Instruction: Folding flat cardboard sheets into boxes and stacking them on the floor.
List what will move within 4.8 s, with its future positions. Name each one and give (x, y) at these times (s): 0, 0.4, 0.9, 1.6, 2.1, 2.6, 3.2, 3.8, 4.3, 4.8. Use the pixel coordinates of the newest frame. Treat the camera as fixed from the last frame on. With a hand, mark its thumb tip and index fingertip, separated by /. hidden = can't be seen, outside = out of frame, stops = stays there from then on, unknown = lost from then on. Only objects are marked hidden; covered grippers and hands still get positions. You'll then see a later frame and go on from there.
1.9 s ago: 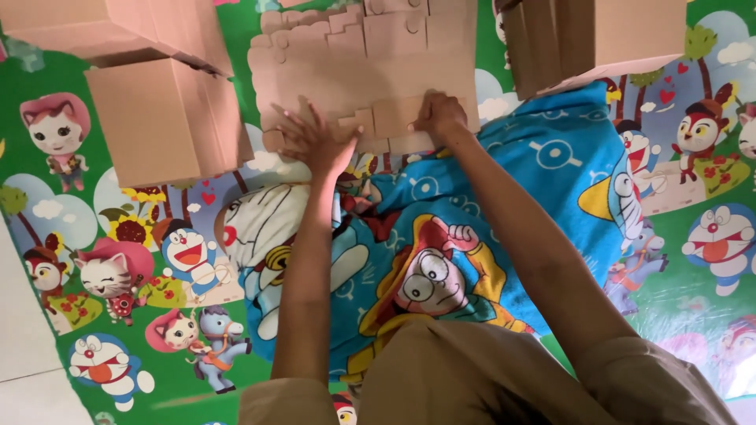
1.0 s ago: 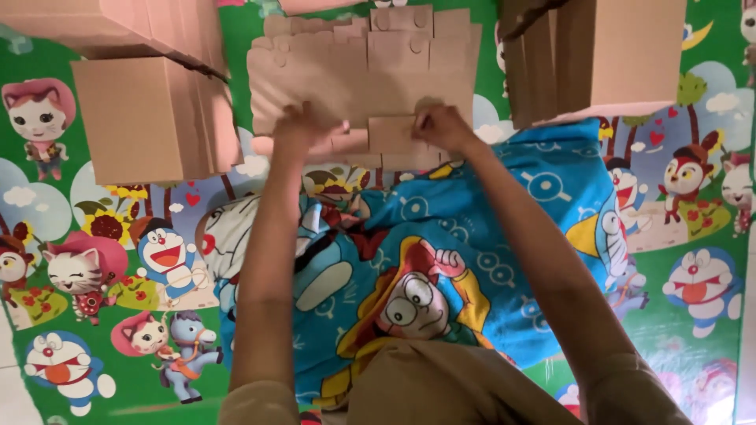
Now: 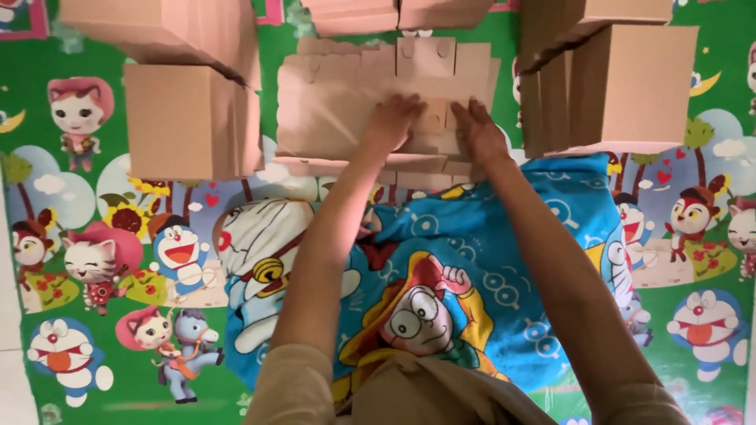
brown cardboard box blank: (384, 116) (379, 113) (386, 119) (382, 118) (386, 122) (389, 122) (387, 132) (386, 125) (400, 147) (400, 134)
left hand: (408, 134)/(422, 107) (408, 128)/(409, 109) (382, 118)/(369, 74) (398, 143)/(402, 101) (382, 112)/(393, 104) (335, 103)/(310, 72) (311, 113)/(315, 88) (377, 131)/(358, 90) (385, 130)/(379, 115) (507, 169)/(509, 163)
right hand: (461, 133)/(454, 103) (448, 140)/(426, 104) (448, 160)/(426, 110) (451, 155)/(424, 105) (446, 142)/(407, 105) (439, 124)/(404, 100) (433, 127)/(403, 101) (446, 119)/(406, 93) (473, 221)/(467, 218) (440, 201)/(448, 192)

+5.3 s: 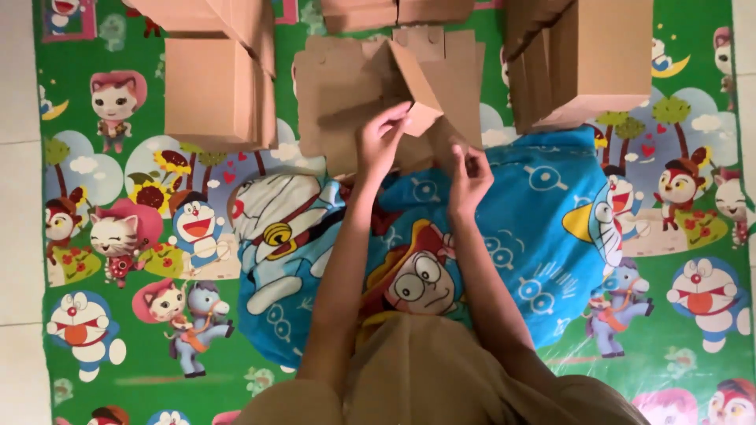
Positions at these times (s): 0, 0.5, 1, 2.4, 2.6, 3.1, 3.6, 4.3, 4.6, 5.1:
brown cardboard box blank: (390, 109) (379, 118) (373, 120) (401, 110) (405, 106) (406, 105) (384, 99) (414, 115) (402, 119) (378, 104)
left hand: (414, 119)/(412, 105) (416, 153)/(413, 146) (411, 157)/(404, 147) (406, 168)/(399, 133) (375, 169)/(377, 156) (381, 161)/(380, 157) (345, 155)/(342, 135) (377, 159)/(368, 138) (346, 144)/(354, 128) (432, 172)/(431, 164)
right hand: (454, 146)/(461, 151) (422, 148)/(424, 146) (415, 149)/(418, 154) (481, 129)/(475, 139) (469, 128)/(466, 138) (425, 149)/(427, 146) (474, 107)/(479, 100) (480, 78)/(485, 69) (464, 132)/(476, 121) (435, 159)/(443, 154)

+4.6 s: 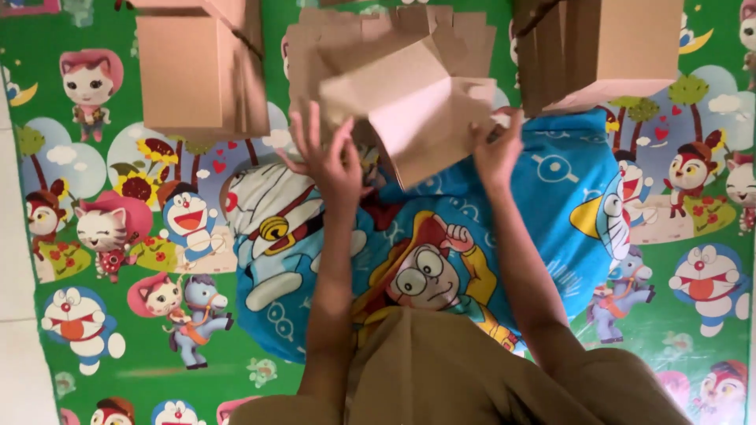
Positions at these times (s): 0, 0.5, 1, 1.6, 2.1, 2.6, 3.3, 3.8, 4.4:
brown cardboard box blank: (411, 109) (384, 89) (380, 101) (383, 103) (382, 105) (382, 100) (373, 88) (388, 97) (387, 109)
left hand: (351, 140)/(358, 123) (442, 164)/(441, 156) (423, 159)/(417, 159) (433, 160)/(420, 148) (431, 159)/(421, 147) (430, 157)/(423, 142) (434, 74)/(416, 77) (421, 126)/(423, 115) (432, 139)/(428, 124)
right hand: (478, 123)/(493, 111) (445, 148)/(453, 142) (443, 154)/(448, 141) (437, 159)/(443, 148) (439, 157)/(443, 148) (433, 163)/(438, 156) (430, 132)/(431, 125) (446, 123)/(441, 124) (436, 139)/(436, 139)

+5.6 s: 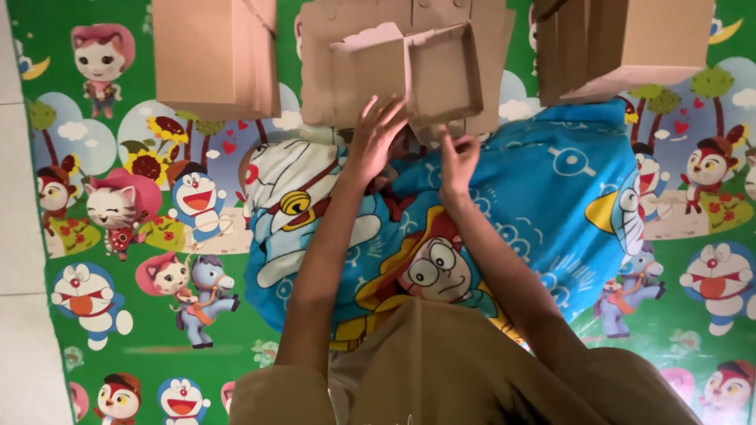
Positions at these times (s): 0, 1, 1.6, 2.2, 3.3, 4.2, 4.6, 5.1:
brown cardboard box blank: (408, 77) (406, 92) (404, 94) (403, 100) (427, 70) (437, 66) (438, 68) (426, 72)
left hand: (394, 131)/(405, 122) (423, 140)/(423, 134) (420, 140)/(420, 134) (417, 150)/(417, 141) (373, 157)/(363, 119) (408, 135)/(399, 129) (415, 136)/(409, 131) (415, 137)/(415, 131)
right hand: (440, 127)/(457, 141) (433, 136)/(438, 137) (432, 141)/(436, 139) (420, 149)/(425, 145) (466, 120)/(472, 131) (421, 132)/(429, 143) (417, 136)/(425, 137) (417, 140)/(425, 139)

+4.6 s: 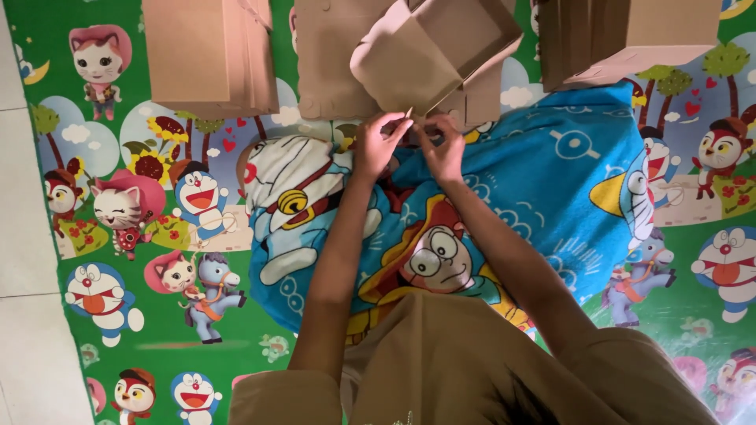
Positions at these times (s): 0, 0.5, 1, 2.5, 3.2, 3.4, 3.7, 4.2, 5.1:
brown cardboard box blank: (435, 50) (423, 54) (425, 58) (425, 51) (400, 79) (393, 87) (403, 82) stops
left hand: (413, 122)/(407, 117) (414, 124)/(413, 118) (414, 128)/(411, 116) (370, 107)/(374, 86) (471, 131)/(454, 99) (466, 104)/(463, 96) (459, 101)/(463, 96) (447, 104)/(454, 93) (459, 120)/(446, 113)
right hand: (415, 123)/(424, 123) (416, 126)/(425, 125) (419, 127)/(418, 125) (435, 121)/(441, 121) (434, 130)/(472, 90) (454, 124)/(470, 107) (446, 113)/(463, 100) (459, 98)/(458, 98) (437, 116)/(463, 106)

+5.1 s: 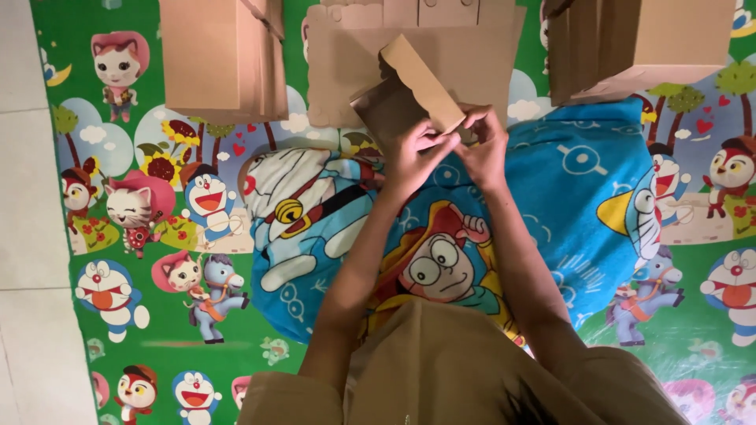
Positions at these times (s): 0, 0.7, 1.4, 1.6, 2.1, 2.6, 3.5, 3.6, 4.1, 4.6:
brown cardboard box blank: (408, 97) (408, 96) (398, 114) (384, 121) (376, 125) (382, 113) (180, 47) (170, 48) stops
flat brown cardboard sheet: (443, 57) (443, 57) (443, 57) (443, 57) (443, 57) (443, 57) (443, 57) (443, 57) (443, 57) (409, 84)
left hand: (458, 138)/(447, 131) (381, 94)/(346, 59) (351, 98)/(362, 79) (335, 125)/(352, 88) (355, 123)/(339, 124) (357, 127)/(345, 129) (159, 72)/(154, 77) (145, 73)/(146, 78) (337, 113)/(325, 85) (340, 128)/(314, 124)
right hand: (438, 133)/(464, 124) (448, 133)/(465, 114) (455, 119)/(451, 99) (438, 140)/(416, 117) (412, 145)/(418, 118) (438, 128)/(436, 109) (436, 135)/(429, 123) (435, 132)/(429, 120) (488, 116)/(516, 102) (508, 104)/(518, 101)

